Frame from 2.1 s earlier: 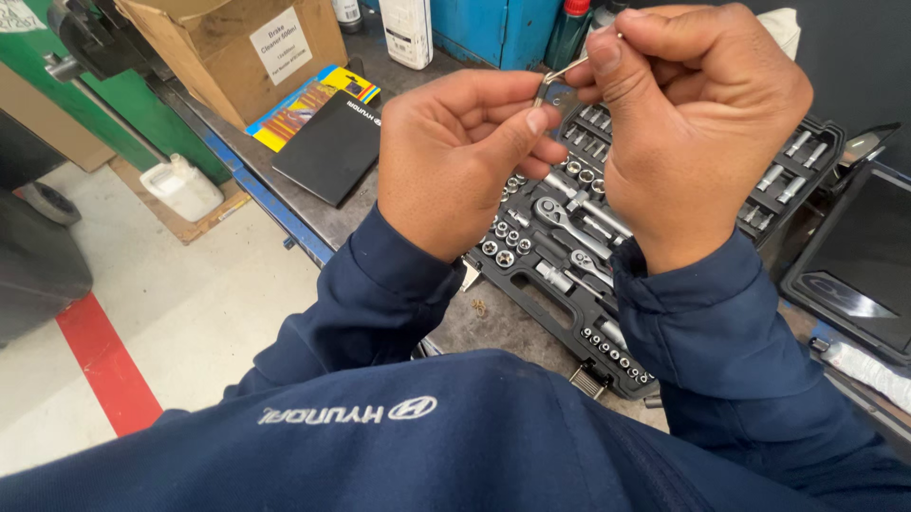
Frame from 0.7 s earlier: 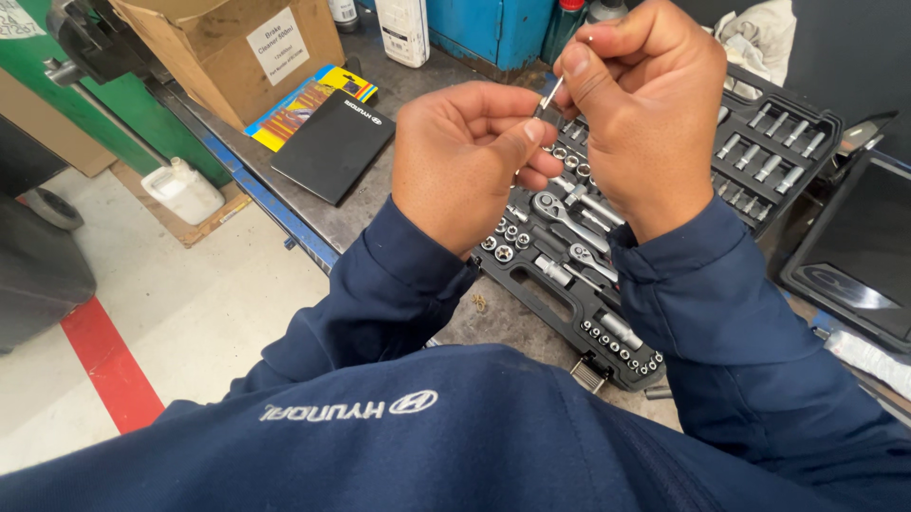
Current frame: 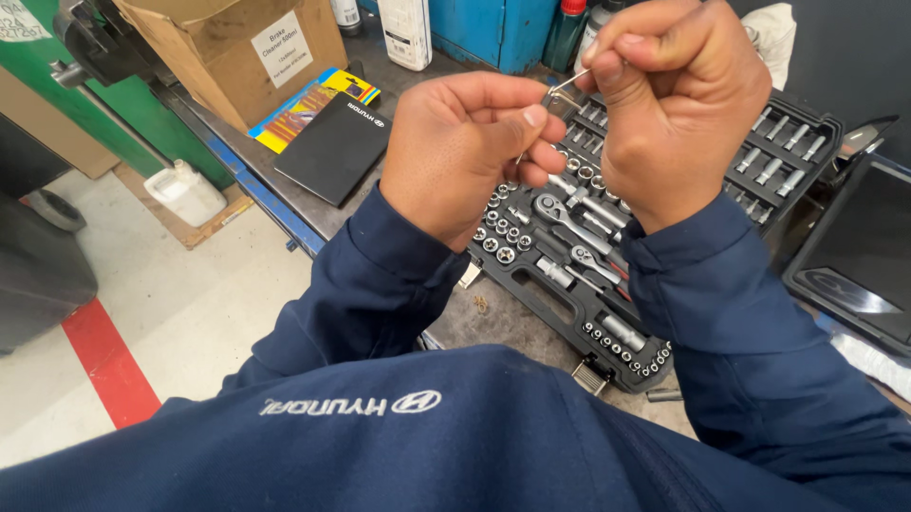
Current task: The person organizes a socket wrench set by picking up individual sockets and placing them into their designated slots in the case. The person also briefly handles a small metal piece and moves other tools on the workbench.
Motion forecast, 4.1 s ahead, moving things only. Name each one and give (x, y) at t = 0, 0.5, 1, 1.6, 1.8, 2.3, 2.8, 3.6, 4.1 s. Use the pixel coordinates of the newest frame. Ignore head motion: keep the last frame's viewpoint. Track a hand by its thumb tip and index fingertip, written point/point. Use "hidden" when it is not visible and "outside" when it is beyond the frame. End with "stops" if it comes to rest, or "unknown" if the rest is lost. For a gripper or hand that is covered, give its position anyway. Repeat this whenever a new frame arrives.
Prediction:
bunch of small L-shaped hex keys: (552, 94) (556, 107) (554, 118) (555, 127) (557, 120) (551, 100) (547, 108) (541, 105) (547, 79)
left hand: (532, 110)/(545, 92) (533, 121)/(546, 111) (532, 130)/(547, 131) (538, 131)/(554, 140) (534, 120)/(557, 120) (526, 109)/(544, 91) (522, 115)/(539, 106) (543, 126)/(552, 77) (529, 83)/(546, 60)
right hand: (596, 38)/(630, 65) (592, 59)/(632, 72) (579, 80)/(626, 91) (583, 100)/(626, 109) (588, 89)/(625, 104) (598, 68)/(586, 60) (571, 92)/(576, 110) (594, 76)/(591, 103) (605, 79)/(599, 105)

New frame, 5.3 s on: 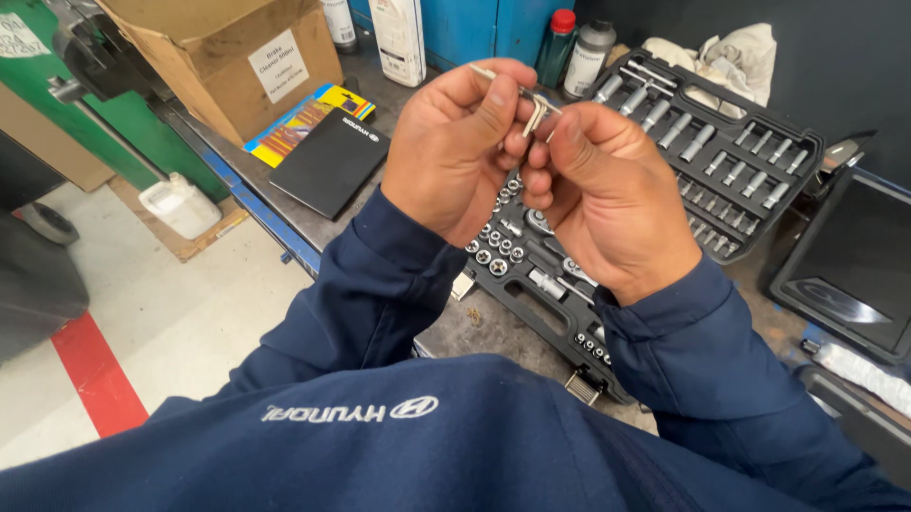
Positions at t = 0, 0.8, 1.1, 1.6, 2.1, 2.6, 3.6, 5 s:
bunch of small L-shaped hex keys: (527, 97) (535, 101) (534, 98) (534, 114) (522, 128) (516, 247) (524, 189) (526, 194)
left hand: (502, 82)/(527, 79) (536, 97)/(550, 95) (525, 93)/(535, 84) (539, 113)/(549, 109) (520, 133)/(518, 121) (512, 251)/(513, 247) (509, 199)/(513, 194) (521, 216)/(521, 211)
right hand: (573, 127)/(553, 139) (571, 113)/(554, 142) (577, 120)/(542, 137) (566, 134)/(557, 154) (537, 180)/(551, 126) (530, 237)/(535, 221) (534, 183)/(534, 177) (537, 187)/(537, 184)

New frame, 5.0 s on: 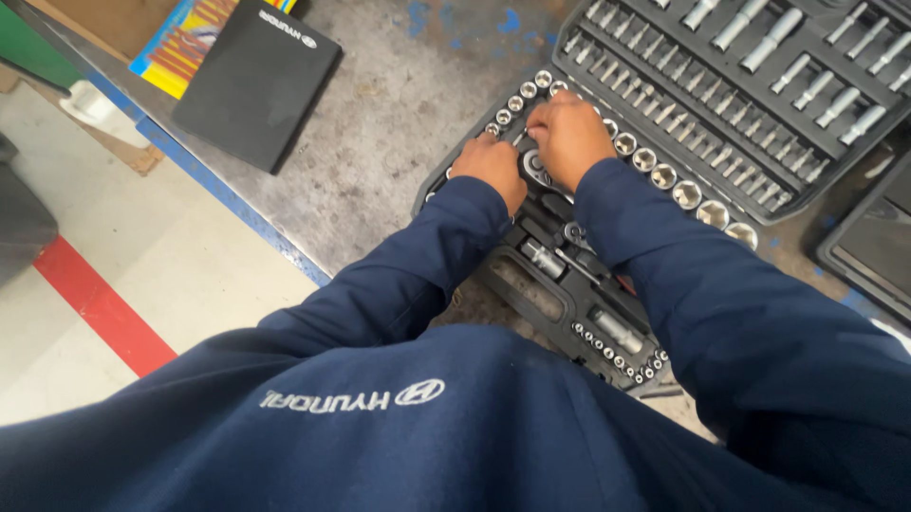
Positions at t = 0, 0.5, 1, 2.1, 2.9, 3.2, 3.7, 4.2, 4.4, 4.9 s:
small chrome universal joint socket adapter: hidden hidden hidden (494, 215) (488, 186) (472, 213) (471, 374) (450, 435) (460, 415) (477, 434)
left hand: (513, 176)/(512, 164) (513, 179)/(506, 170) (496, 174)/(496, 162) (445, 229)/(450, 222) (471, 227)/(461, 209) (481, 223)/(462, 197) (455, 298)/(453, 271) (458, 357)/(433, 321) (440, 319)/(455, 290) (477, 341)/(470, 303)
right hand: (534, 131)/(533, 126) (521, 133)/(532, 131) (522, 128)/(528, 125) (510, 217)/(489, 191) (492, 170)/(488, 169) (502, 191)/(487, 167) (525, 298)/(479, 299) (495, 351)/(484, 309) (519, 337)/(480, 334) (535, 349)/(494, 359)

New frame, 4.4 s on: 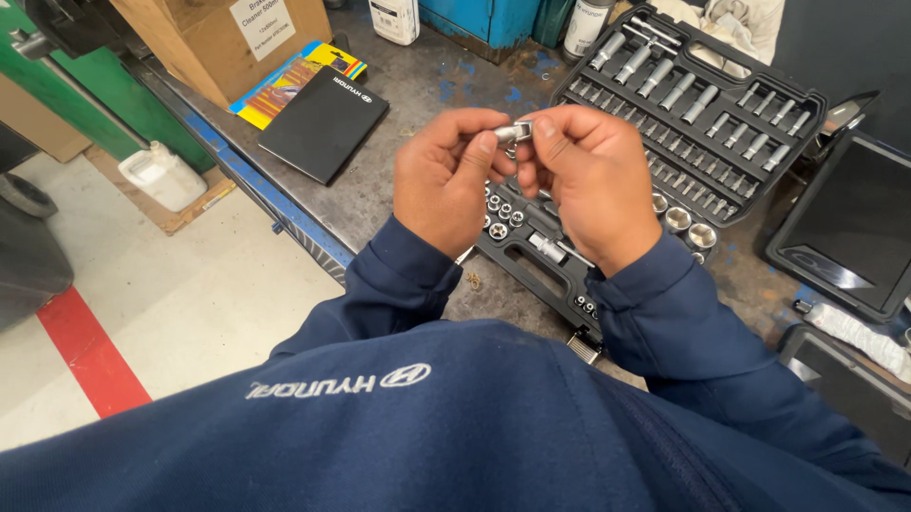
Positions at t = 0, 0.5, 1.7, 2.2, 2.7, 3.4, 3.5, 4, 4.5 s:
small chrome universal joint socket adapter: (514, 132) (524, 131) (523, 140) (512, 145) (520, 154) (524, 163) (526, 165) (524, 213) (529, 199)
left hand: (494, 138)/(505, 122) (515, 151)/(513, 130) (508, 157)/(514, 143) (495, 153)/(493, 148) (506, 162)/(510, 152) (503, 161)/(505, 159) (507, 164)/(508, 161) (514, 208)/(514, 207) (516, 208)/(516, 206)
right hand: (543, 120)/(520, 131) (552, 113)/(527, 139) (543, 117)/(522, 147) (511, 165)/(516, 141) (522, 159)/(516, 150) (520, 172)/(534, 153) (526, 172)/(536, 154) (527, 215)/(526, 203) (535, 207)/(530, 196)

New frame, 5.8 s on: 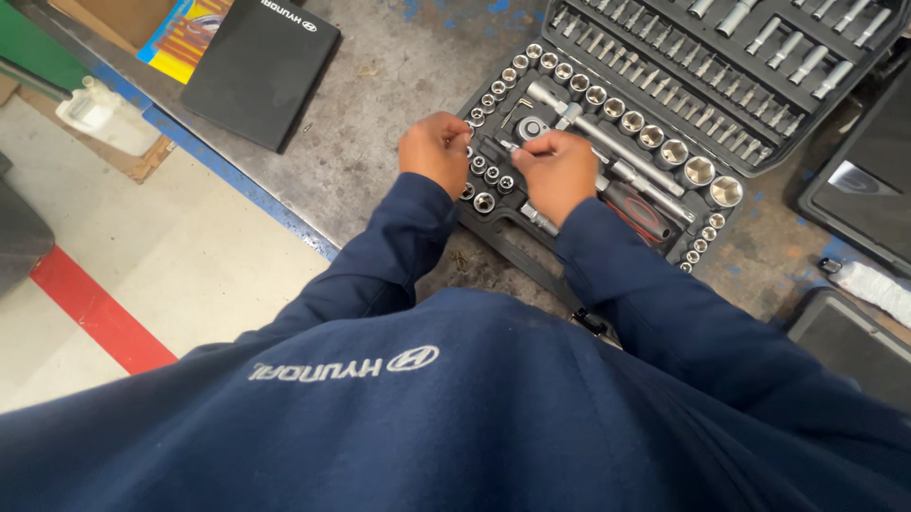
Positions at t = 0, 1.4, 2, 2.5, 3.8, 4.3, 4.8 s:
small chrome universal joint socket adapter: (511, 148) hidden (494, 156) (485, 147) (493, 135) (503, 143) (503, 144)
left hand: (468, 136)/(468, 131) (495, 166)/(494, 162) (439, 165)/(448, 156) (473, 144)/(479, 128) (460, 136)/(463, 127) (488, 140)/(485, 135) (495, 139)/(500, 133)
right hand: (517, 155)/(525, 155) (510, 156)/(507, 151) (495, 148)/(510, 142) (498, 137)/(509, 133) (491, 138)/(501, 135) (508, 146)/(513, 140) (513, 154)/(507, 141)

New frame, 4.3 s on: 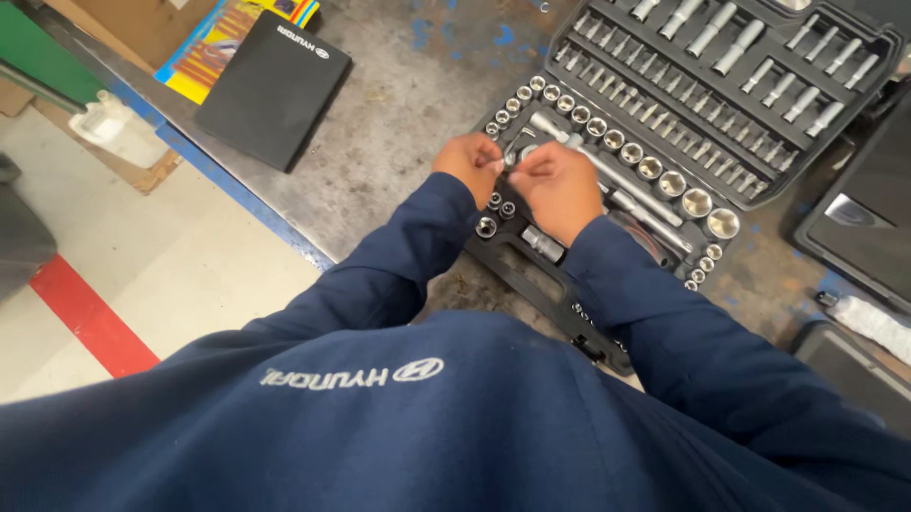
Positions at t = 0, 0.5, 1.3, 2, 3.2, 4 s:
small chrome universal joint socket adapter: (505, 168) (506, 169) hidden hidden (508, 198) (508, 198)
left hand: (491, 166)/(488, 161) (498, 165)/(503, 159) (495, 163)/(495, 151) (491, 192)/(496, 182) (432, 231)/(442, 225) (473, 313)/(484, 307)
right hand: (510, 173)/(516, 168) (516, 181)/(510, 169) (516, 192)/(509, 184) (524, 185)/(512, 181) (636, 293)/(638, 280) (594, 382)/(594, 369)

